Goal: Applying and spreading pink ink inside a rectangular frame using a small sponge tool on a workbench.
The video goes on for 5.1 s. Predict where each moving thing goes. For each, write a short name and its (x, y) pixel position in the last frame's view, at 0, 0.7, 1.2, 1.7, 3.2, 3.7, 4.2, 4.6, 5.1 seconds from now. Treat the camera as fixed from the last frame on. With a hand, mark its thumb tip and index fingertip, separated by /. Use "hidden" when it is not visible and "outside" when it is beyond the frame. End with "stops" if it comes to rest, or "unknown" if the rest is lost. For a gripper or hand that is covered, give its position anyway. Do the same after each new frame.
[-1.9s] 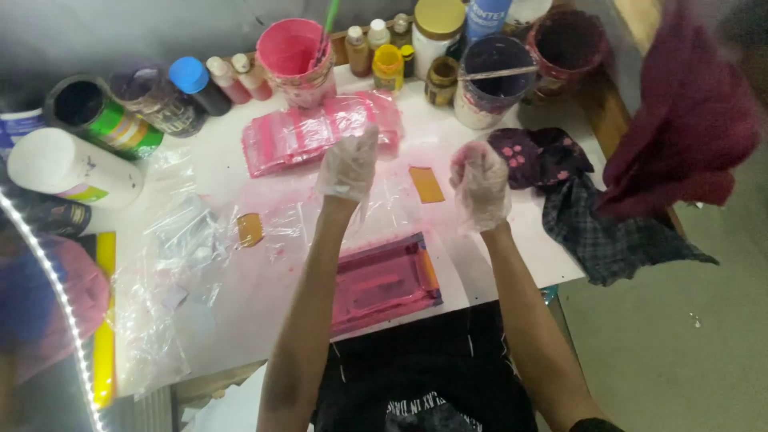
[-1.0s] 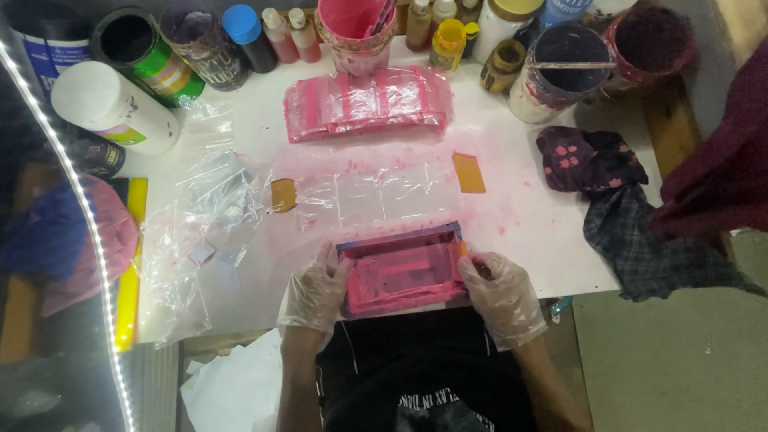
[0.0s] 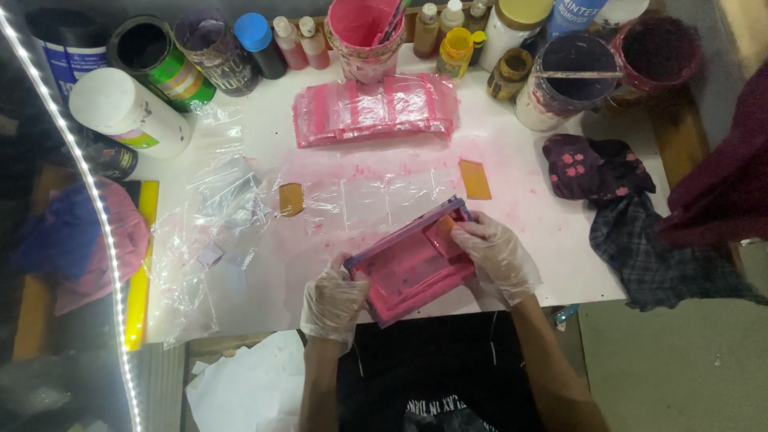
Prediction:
pink-inked rectangular screen frame: (414, 260) (441, 224) (442, 199) (503, 136) (440, 191) (438, 197) (439, 197) stops
small orange squeegee with pink ink: (445, 235) (466, 188) (464, 143) (555, 66) (463, 155) (457, 156) stops
left hand: (358, 273)/(350, 254) (415, 209)/(412, 183) (414, 182)/(412, 144) (463, 129)/(449, 122) (421, 183)/(407, 169) (417, 189)/(404, 173) (422, 187)/(409, 172) (416, 183)/(403, 170) (414, 182)/(402, 166)
right hand: (441, 236)/(442, 229) (475, 172)/(476, 147) (471, 141)/(480, 110) (575, 60)/(585, 108) (467, 161)/(475, 158) (466, 163)/(474, 158) stops

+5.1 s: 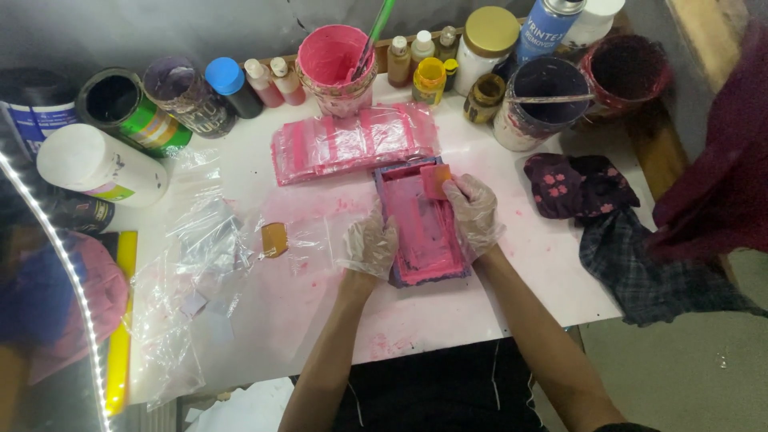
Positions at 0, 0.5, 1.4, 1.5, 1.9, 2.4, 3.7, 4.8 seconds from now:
small orange squeegee with pink ink: (436, 181) (433, 183) (433, 183) (433, 183) (434, 184) (422, 181) (406, 183) (428, 185)
left hand: (397, 216)/(384, 200) (402, 217)/(387, 200) (398, 266)/(387, 196) stops
right hand: (445, 187)/(452, 182) (442, 186)/(446, 182) (443, 184)/(445, 181) (443, 184)/(445, 181) (442, 183)/(444, 181) (427, 179)/(432, 175) (413, 208)/(415, 202) (429, 195)/(432, 184)

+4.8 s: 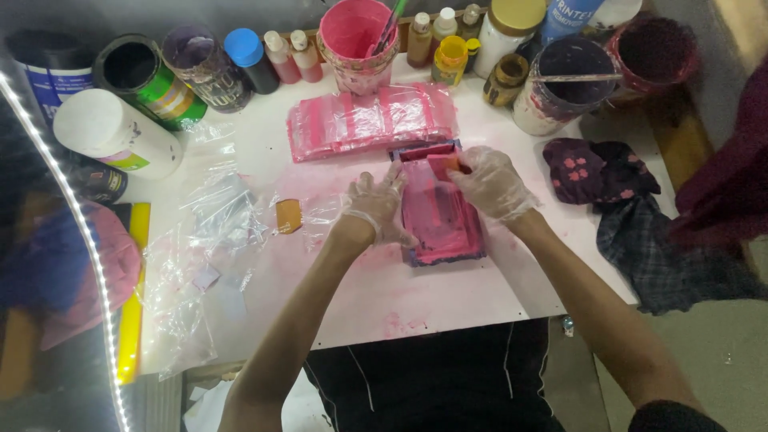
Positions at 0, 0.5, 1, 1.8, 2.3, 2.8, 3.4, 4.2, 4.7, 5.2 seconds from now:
small orange squeegee with pink ink: (445, 166) (428, 190) (437, 190) (435, 239) (419, 158) (433, 236) (418, 171) (442, 161) (389, 161) (389, 161)
left hand: (415, 251)/(403, 178) (413, 248)/(403, 176) (416, 251)/(402, 171) (414, 250)/(403, 173) (414, 252)/(403, 174) (416, 252)/(403, 173) (414, 252)/(404, 173) (416, 250)/(408, 172) (418, 252)/(406, 172) (393, 217)/(386, 197)
right hand: (446, 176)/(449, 165) (435, 217)/(435, 211) (431, 226)/(433, 211) (434, 253)/(444, 247) (421, 179)/(416, 168) (448, 235)/(440, 229) (427, 226)/(430, 220) (451, 160)/(442, 152) (466, 138)/(463, 128) (459, 214)/(470, 207)

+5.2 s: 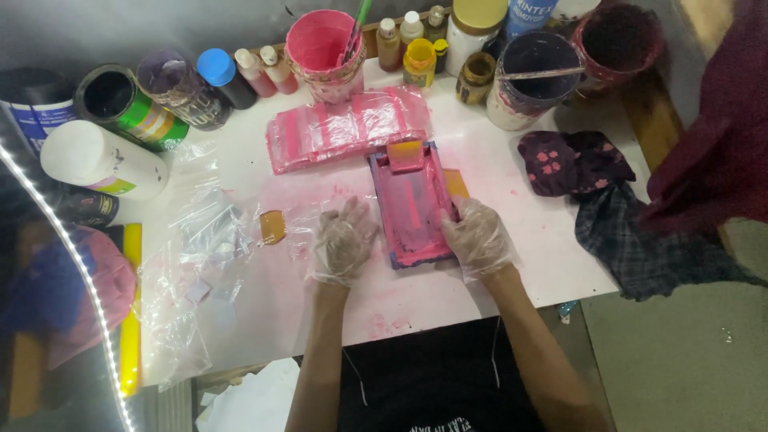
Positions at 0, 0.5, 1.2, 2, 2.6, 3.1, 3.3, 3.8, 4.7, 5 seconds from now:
pink-inked rectangular screen frame: (414, 204) (428, 202) (479, 208) (369, 212) (370, 214) (370, 214) (371, 214) (369, 213) (377, 216) (377, 217)
small orange squeegee with pink ink: (406, 156) (406, 156) (406, 156) (406, 156) (406, 156) (406, 156) (406, 156) (406, 156) (311, 184) (320, 184)
left hand: (370, 220)/(361, 202) (341, 215)/(352, 207) (351, 222)/(354, 218) (346, 225)/(337, 219) (348, 227)/(338, 221) (349, 226)/(340, 219) (348, 226)/(340, 218) (348, 226)/(339, 219) (354, 220)/(341, 222) (357, 217)/(338, 226)
right hand: (433, 213)/(445, 205) (455, 207)/(462, 197) (510, 226)/(519, 212) (401, 221)/(406, 214) (399, 222)/(404, 216) (400, 222)/(406, 220) (399, 221)/(405, 221) (398, 222)/(405, 218) (377, 161)/(367, 154) (376, 160)/(369, 154)

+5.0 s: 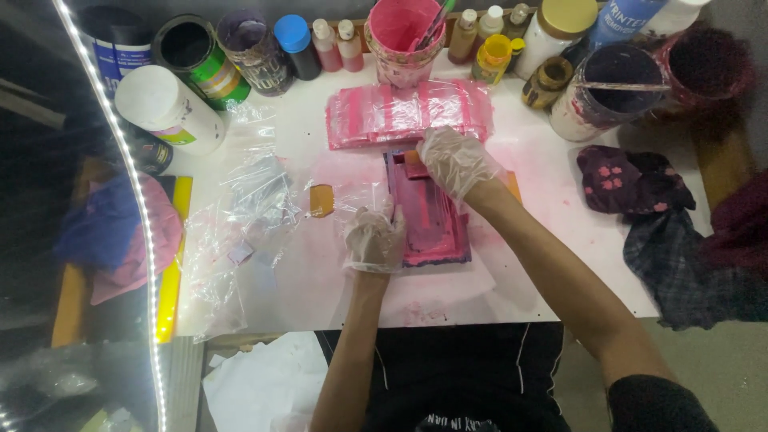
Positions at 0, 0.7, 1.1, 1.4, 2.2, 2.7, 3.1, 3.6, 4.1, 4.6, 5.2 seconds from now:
small orange squeegee with pink ink: (415, 163) (411, 158) (416, 193) (421, 222) (411, 182) (422, 234) (428, 236) (423, 223) (410, 158) (420, 227) (415, 159)
left hand: (407, 205)/(385, 211) (404, 205)/(387, 210) (407, 204)/(385, 218) (406, 202)/(386, 216) (407, 208)/(388, 217) (401, 223)/(394, 210) (407, 205)/(388, 214) (406, 208)/(392, 216) (394, 235)/(399, 206) (410, 203)/(386, 213) (397, 225)/(399, 206)
right hand: (432, 151)/(425, 145) (422, 154)/(427, 158) (427, 196)/(430, 200) (440, 227)/(439, 227) (420, 182)/(429, 182) (437, 224)/(430, 228) (435, 243)/(435, 237) (429, 229)/(437, 219) (416, 151)/(426, 162) (425, 229)/(432, 228) (435, 171)/(412, 161)

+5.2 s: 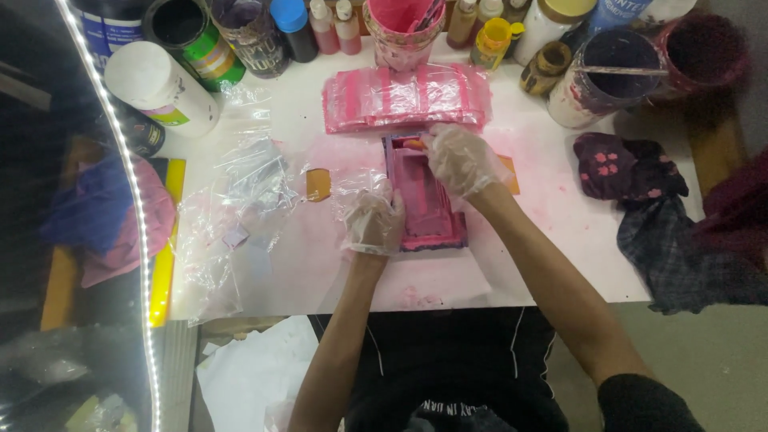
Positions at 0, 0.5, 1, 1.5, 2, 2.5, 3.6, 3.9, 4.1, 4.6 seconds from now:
small orange squeegee with pink ink: (415, 145) (417, 200) (433, 195) (426, 153) (412, 168) (422, 232) (412, 178) (417, 227) (419, 236) (415, 140)
left hand: (397, 211)/(398, 192) (389, 222)/(395, 193) (408, 183)/(386, 189) (408, 192)/(391, 197) stops
right hand: (435, 157)/(412, 147) (424, 207)/(433, 213) (430, 215)/(440, 208) (430, 164)/(433, 152) (419, 170)/(428, 172) (425, 223)/(434, 228) (414, 191)/(420, 192) (426, 236)/(432, 241) (421, 247)/(436, 239) (406, 141)/(413, 136)

